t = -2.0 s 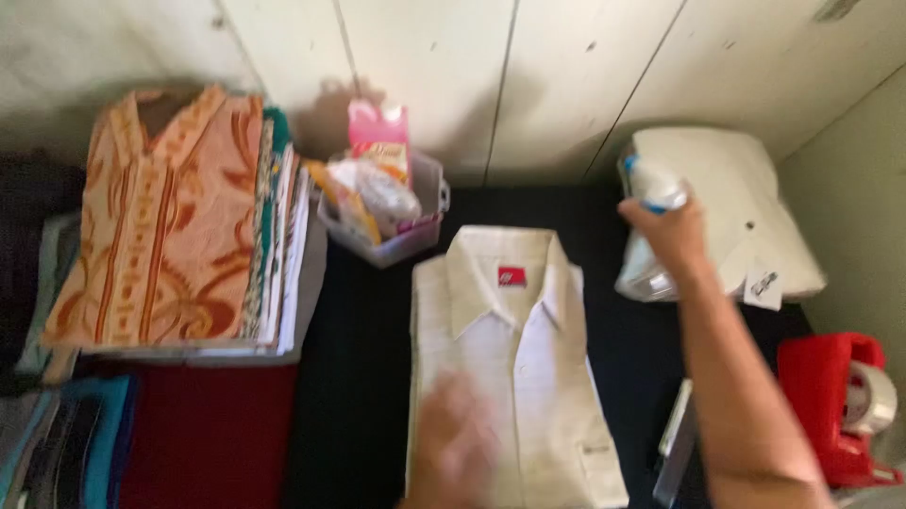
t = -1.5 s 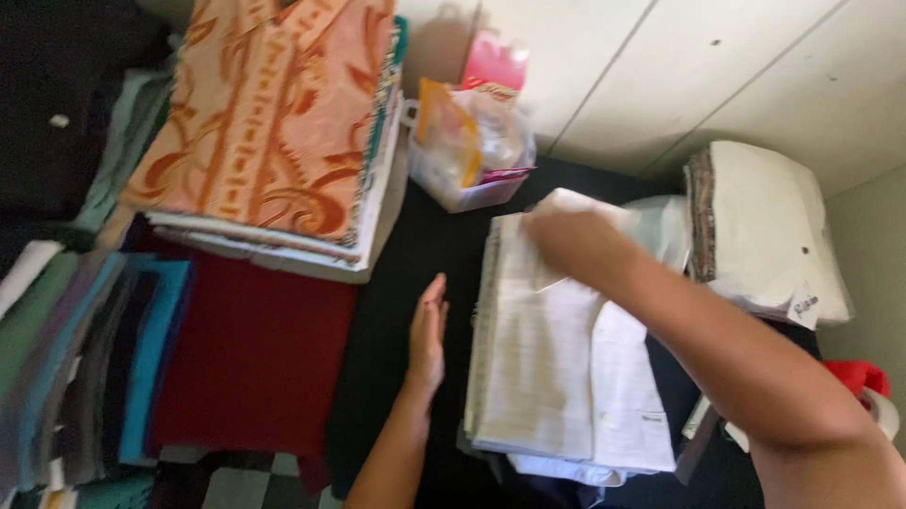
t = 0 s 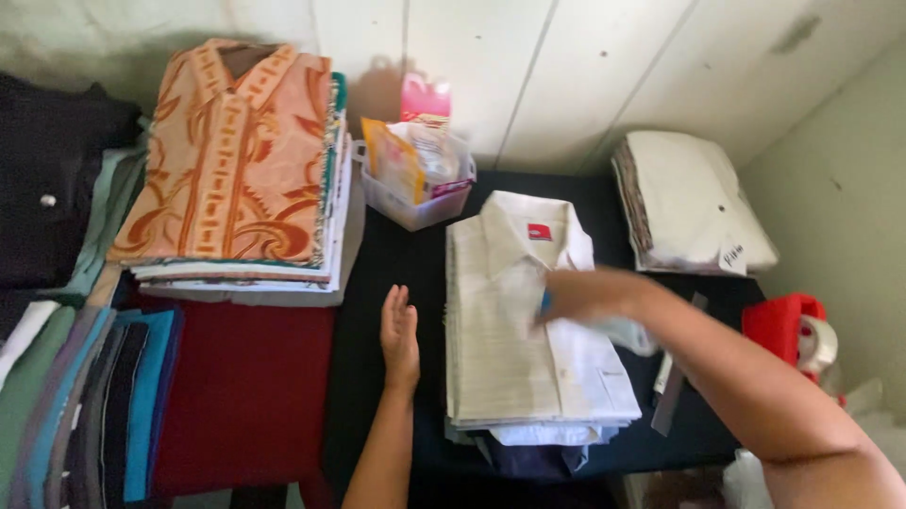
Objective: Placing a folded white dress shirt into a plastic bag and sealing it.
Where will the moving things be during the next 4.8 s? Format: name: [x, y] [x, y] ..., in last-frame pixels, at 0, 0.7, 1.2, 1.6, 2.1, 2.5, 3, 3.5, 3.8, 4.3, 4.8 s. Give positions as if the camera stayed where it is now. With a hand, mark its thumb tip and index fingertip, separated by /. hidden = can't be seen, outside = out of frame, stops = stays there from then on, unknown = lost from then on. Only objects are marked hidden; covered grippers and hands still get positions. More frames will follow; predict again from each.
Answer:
clear spray bottle with white and blue nozzle: [602, 320] [676, 346] [640, 313] [628, 239] [598, 181] [564, 281] [578, 480] outside [712, 475] [675, 262] [603, 193]
left hand: [408, 310]/[396, 290] [411, 309]/[400, 289] [411, 321]/[402, 302] [409, 320]/[402, 302] [414, 323]/[408, 304] [420, 315]/[417, 299] [420, 306]/[421, 293] [420, 304]/[420, 291] [422, 311]/[421, 296] [421, 321]/[420, 306] [414, 326]/[414, 310]
right hand: [533, 331]/[539, 310] [628, 312]/[627, 303] [596, 295]/[596, 284] [604, 194]/[587, 215] [529, 186]/[544, 187] [514, 321]/[503, 275] outside/[505, 485] outside/[582, 490] [659, 445]/[666, 410] [659, 253]/[682, 233] [590, 184]/[616, 167]

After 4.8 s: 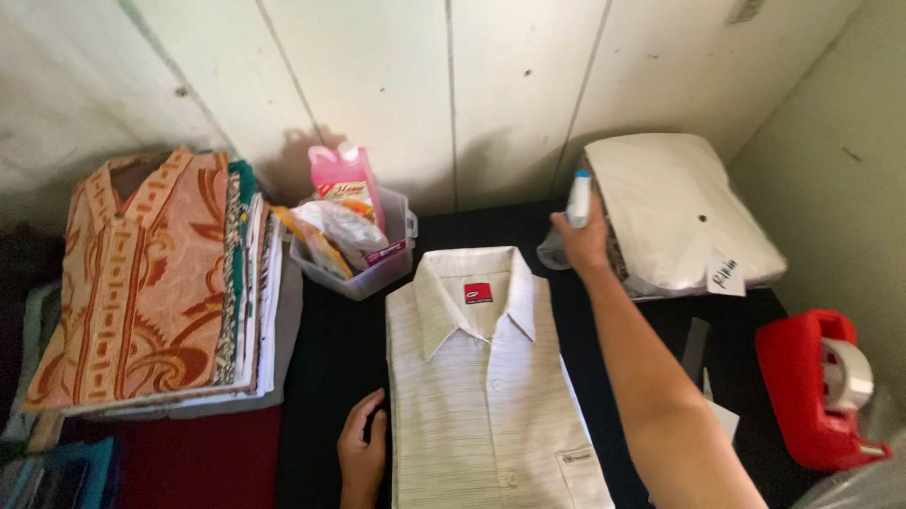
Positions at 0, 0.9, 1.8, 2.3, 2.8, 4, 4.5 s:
left hand: [380, 413]/[379, 394] [461, 352]/[470, 340] [495, 336]/[502, 305] [489, 349]/[496, 317] [518, 474]/[514, 427] [373, 500]/[362, 474] [370, 503]/[362, 482]
right hand: [553, 217]/[577, 193] [534, 316]/[513, 301] [502, 364]/[501, 320] [499, 469]/[486, 413] [531, 483]/[519, 424] [637, 481]/[646, 453] outside

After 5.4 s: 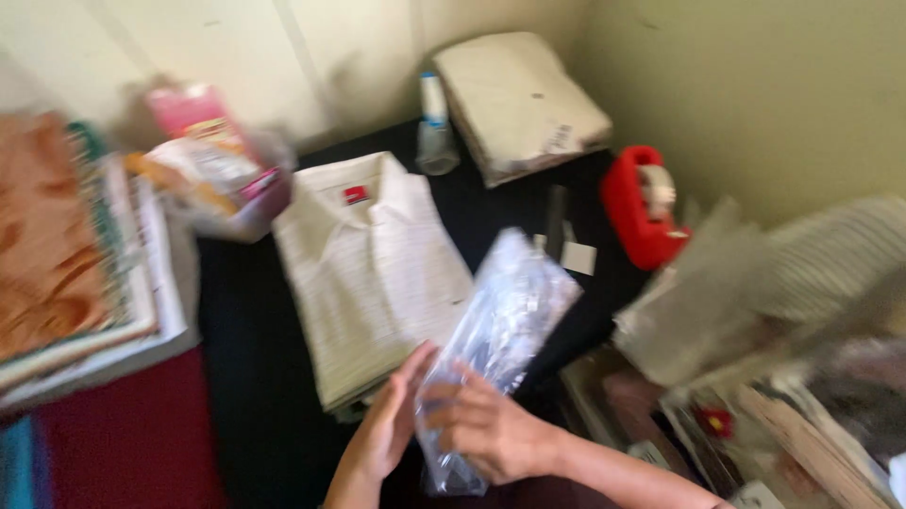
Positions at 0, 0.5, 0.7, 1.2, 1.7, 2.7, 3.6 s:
clear plastic bag: [493, 346] [409, 362] [425, 363] [470, 363] [380, 354] [381, 350] [338, 407]
left hand: [391, 374]/[424, 347] [360, 396]/[363, 356] [368, 395]/[349, 359] [394, 378]/[399, 351] [258, 423]/[219, 407] [336, 427]/[333, 427] [244, 463]/[260, 419]
right hand: [460, 433]/[449, 431] [485, 335]/[481, 319] [457, 359]/[454, 360] [446, 409]/[436, 384] [479, 305]/[485, 312] [479, 287]/[491, 244] [477, 325]/[476, 323]

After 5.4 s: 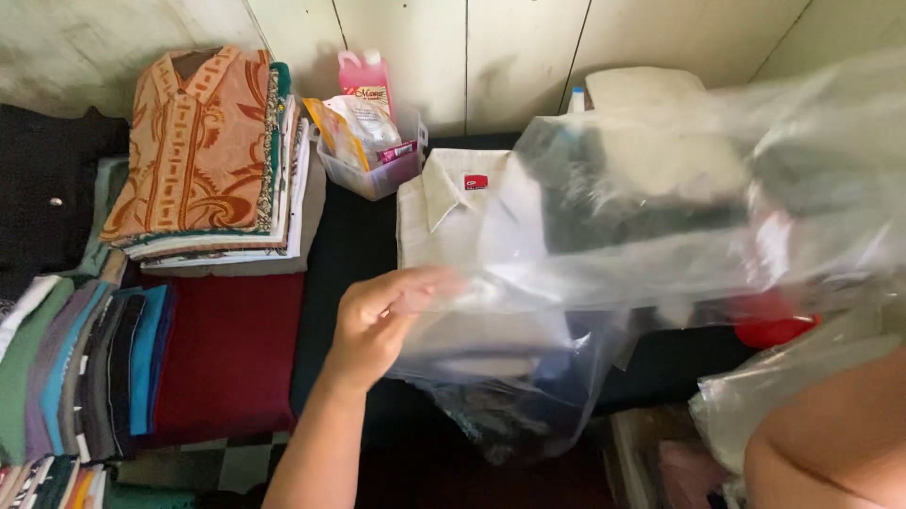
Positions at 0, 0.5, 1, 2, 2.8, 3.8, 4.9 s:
clear plastic bag: [595, 254] [503, 389] [483, 402] [499, 454] [494, 452] [462, 459] [455, 453]
left hand: [427, 305]/[446, 285] [405, 489]/[424, 463] [398, 497]/[409, 482] [436, 444]/[428, 443] [449, 441]/[454, 436] [413, 415]/[404, 415] [401, 405]/[404, 391]

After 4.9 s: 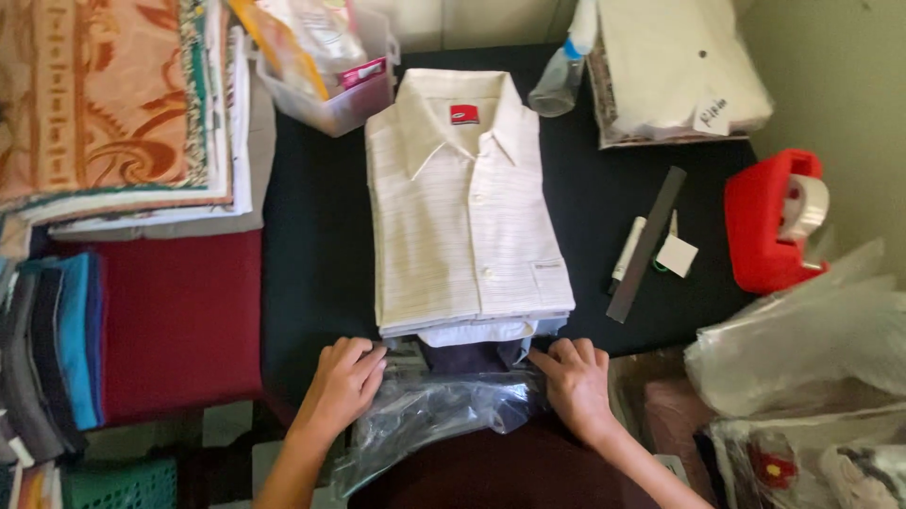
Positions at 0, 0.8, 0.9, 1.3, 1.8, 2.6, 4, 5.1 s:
left hand: [384, 366]/[386, 351] [383, 362]/[382, 350] [380, 355]/[380, 344] [364, 344]/[359, 341] [358, 352]/[369, 341] [366, 375]/[386, 342] [380, 379]/[390, 380] [364, 369]/[363, 363]
right hand: [550, 370]/[530, 353] [570, 348]/[554, 337] [570, 358]/[548, 341] [558, 369]/[537, 346] [554, 366]/[533, 346] [554, 374]/[528, 359] [569, 360]/[550, 340] [571, 368]/[556, 349]

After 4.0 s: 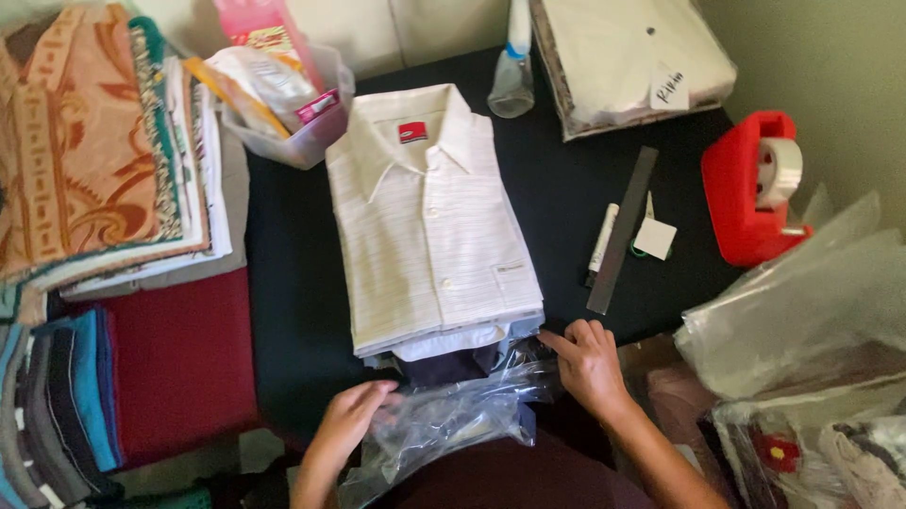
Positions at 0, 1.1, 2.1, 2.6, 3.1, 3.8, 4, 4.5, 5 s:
clear plastic bag: [453, 417] [452, 419] [500, 401] hidden hidden [656, 187] [656, 195] stops
left hand: [379, 386]/[392, 385] [357, 378]/[355, 372] [362, 377]/[361, 364] [356, 365]/[364, 348] [361, 367]/[369, 359] [363, 367]/[362, 346] [352, 353]/[365, 335] [344, 332]/[374, 323] [370, 334]/[377, 318]
right hand: [562, 350]/[540, 332] [565, 358]/[548, 341] [643, 328]/[635, 319] unknown

